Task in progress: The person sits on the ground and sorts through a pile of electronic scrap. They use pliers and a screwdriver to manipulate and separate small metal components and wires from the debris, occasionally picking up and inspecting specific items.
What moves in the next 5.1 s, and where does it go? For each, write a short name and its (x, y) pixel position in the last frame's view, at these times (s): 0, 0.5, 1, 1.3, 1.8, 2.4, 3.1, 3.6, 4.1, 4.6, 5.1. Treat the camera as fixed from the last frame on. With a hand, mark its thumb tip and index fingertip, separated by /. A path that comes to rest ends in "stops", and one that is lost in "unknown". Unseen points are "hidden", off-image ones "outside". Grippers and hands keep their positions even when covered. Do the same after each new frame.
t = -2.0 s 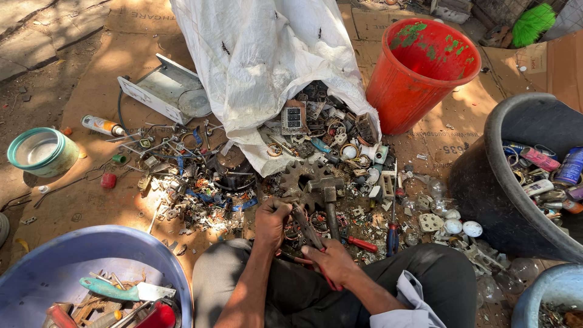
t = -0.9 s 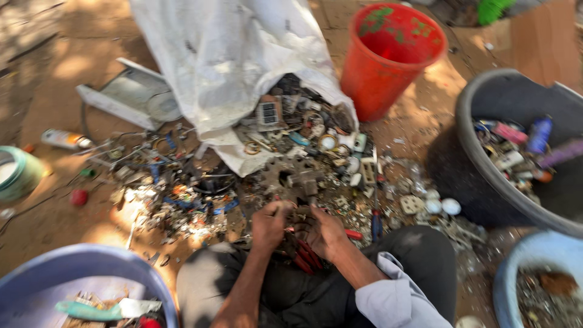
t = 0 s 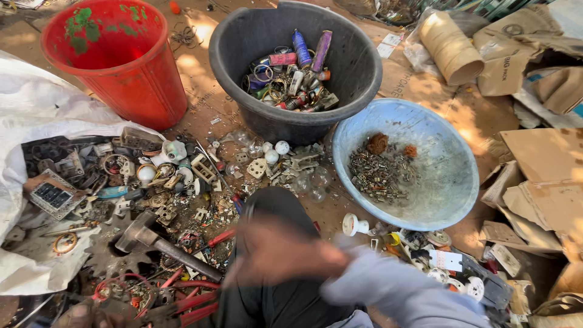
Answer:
red-handled metal snips: (182, 308) (212, 269) (207, 263) (205, 260) (198, 238) (188, 264) stops
square white socket: hidden hidden hidden hidden (186, 268) hidden hidden (163, 275) hidden hidden hidden
copper coil ring: hidden hidden hidden hidden hidden hidden hidden hidden hidden (148, 273) outside
white woven sack: (36, 137) (36, 137) outside outside stops
right hand: (247, 266)/(237, 243) (192, 270)/(191, 249) unknown

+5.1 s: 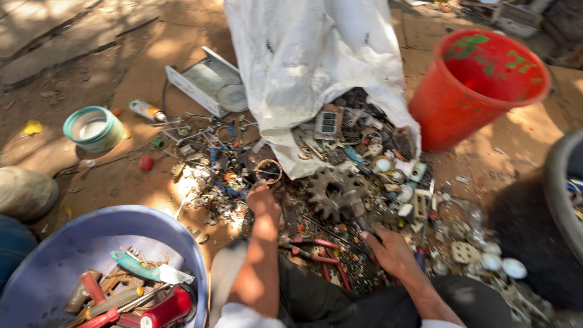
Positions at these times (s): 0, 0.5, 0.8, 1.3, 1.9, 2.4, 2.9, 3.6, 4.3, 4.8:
hammer: (362, 220) (359, 216) (360, 216) (380, 218) (357, 211) (384, 212) (381, 214) stops
red and black pliers: (302, 248) (302, 248) (302, 248) (302, 248) (302, 248) (302, 248) (302, 248) (302, 248) (302, 248) (332, 244)
copper coil ring: (268, 171) (253, 171) (268, 167) (486, 201) hidden hidden hidden hidden hidden outside
black cable: (164, 96) (164, 96) (164, 96) (164, 96) (164, 96) (164, 96) (164, 96) (143, 138) (147, 131) (147, 131)
left hand: (264, 180)/(266, 179) (258, 177)/(257, 175) (267, 177)/(268, 173) (348, 214)/(343, 205) (300, 192)/(303, 199) (276, 179)/(278, 180) (238, 155)/(239, 153) (210, 186)/(210, 188) (286, 222)/(284, 221) (316, 246)/(309, 245)
right hand: (365, 233)/(369, 241) (360, 235)/(363, 238) (360, 232)/(364, 226) (481, 211)/(470, 201) (360, 231)/(378, 217) (378, 226)/(380, 227) (372, 235)/(384, 234) (370, 234)/(381, 233) (371, 239)/(381, 236) (361, 249)/(362, 250)

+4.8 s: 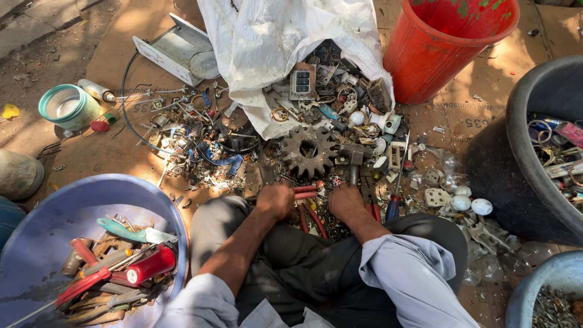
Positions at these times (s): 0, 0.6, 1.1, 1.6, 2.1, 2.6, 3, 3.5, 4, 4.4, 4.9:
red and black pliers: (296, 192) (235, 160) (243, 173) stops
long red-handled screwdriver: hidden hidden (352, 183) (352, 185) (343, 163) (349, 184) stops
small wired component: hidden hidden (316, 179) (320, 179) (275, 184) (297, 184) (297, 191) (288, 198) (294, 193) (266, 172) (278, 172)
left hand: (288, 199)/(283, 199) (248, 164)/(233, 145) (310, 188)/(313, 183) (323, 181)/(321, 181) (270, 177)/(274, 178) (291, 184)/(295, 188) (288, 182)/(303, 179) (281, 178)/(293, 167) (284, 176)/(298, 175) (257, 160)/(270, 162) (269, 159)/(280, 159)
right hand: (333, 199)/(335, 200) (334, 195)/(338, 194) (348, 172)/(353, 169) (350, 163)/(349, 163) (331, 175)/(334, 171) (303, 184)/(308, 173) (300, 203)/(302, 193) (285, 216)/(288, 205) (298, 197)/(302, 189) (345, 170)/(348, 164) (370, 168)/(378, 170)

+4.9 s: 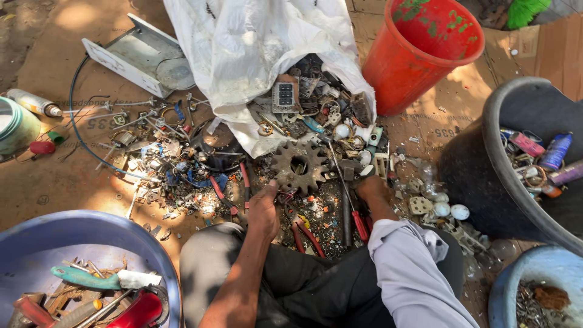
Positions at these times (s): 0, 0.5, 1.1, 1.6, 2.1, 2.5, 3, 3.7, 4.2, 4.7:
small wired component: (281, 196) (281, 195) (288, 194) (294, 196) (293, 196) (293, 196) (299, 197) (306, 206) (307, 202) (307, 207)
left hand: (272, 183)/(282, 182) (270, 182)/(282, 180) (280, 179)/(290, 176) (287, 179)/(298, 179) (292, 181)/(303, 180) (294, 184)/(303, 184) (288, 183)/(295, 180) (307, 195)/(308, 194) stops
right hand: (362, 184)/(369, 185) (358, 179)/(371, 181) (319, 211)/(318, 210) (318, 209)/(322, 227) (319, 207)/(319, 224) (317, 210)/(315, 219) (319, 207)/(316, 215) (307, 208)/(311, 199) (312, 205)/(313, 197) (312, 205)/(311, 202)

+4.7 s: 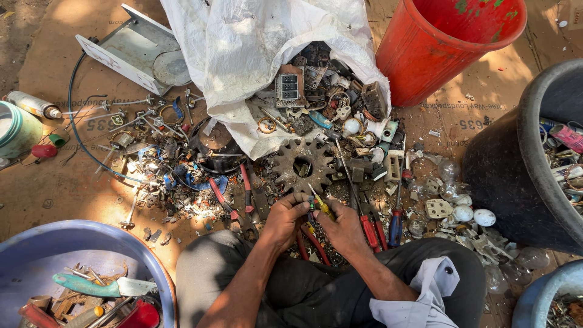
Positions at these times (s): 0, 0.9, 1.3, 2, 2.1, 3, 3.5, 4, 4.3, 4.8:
small yellow screwdriver: (322, 207) (322, 209) (326, 205) (328, 218) (326, 219) (326, 223) (329, 230) (325, 223) (324, 218) (319, 210)
small wired component: (310, 215) (307, 207) (309, 214) (308, 219) (307, 218) (307, 222) (308, 235) (305, 223) (308, 214) (303, 215)
left hand: (309, 202)/(311, 201) (307, 204)/(314, 201) (306, 202)/(309, 200) (298, 203)/(303, 201) (298, 203)/(303, 201) (299, 208)/(303, 206) (303, 219)/(306, 218) (300, 207)/(308, 205) (301, 203)/(305, 198) (298, 198)/(299, 197)
right hand: (315, 213)/(315, 208) (318, 216)/(317, 211) (320, 211)/(318, 209) (332, 227)/(326, 215) (331, 227)/(325, 216) (335, 226)/(326, 224) (334, 239)/(329, 230) (332, 229)/(326, 229) (328, 224)/(323, 226) (322, 220)/(317, 218)

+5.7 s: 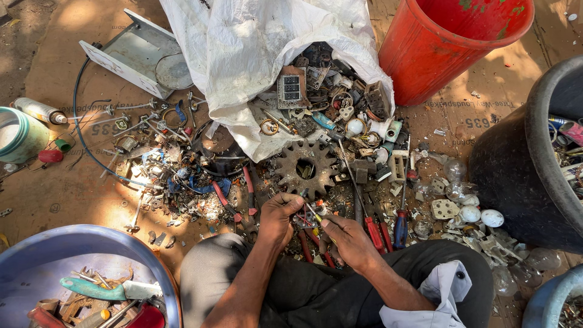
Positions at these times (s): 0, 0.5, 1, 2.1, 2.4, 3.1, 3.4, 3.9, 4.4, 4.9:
small yellow screwdriver: (319, 219) (319, 219) (318, 220) (322, 219) (331, 228) (328, 234) (321, 232) (322, 231) (321, 228) (319, 239)
left hand: (300, 199)/(299, 200) (301, 201)/(300, 200) (303, 204)/(302, 204) (304, 203)/(302, 204) (304, 206)/(302, 208) (300, 212)/(299, 211) stops
right hand: (325, 221)/(315, 224) (325, 222)/(315, 223) (319, 228)/(321, 217) (324, 225)/(330, 224) (325, 233)/(336, 230) (321, 241)/(334, 231) (318, 235)/(325, 241) (321, 234)/(329, 235) (320, 232)/(332, 227) (319, 245)/(330, 242)

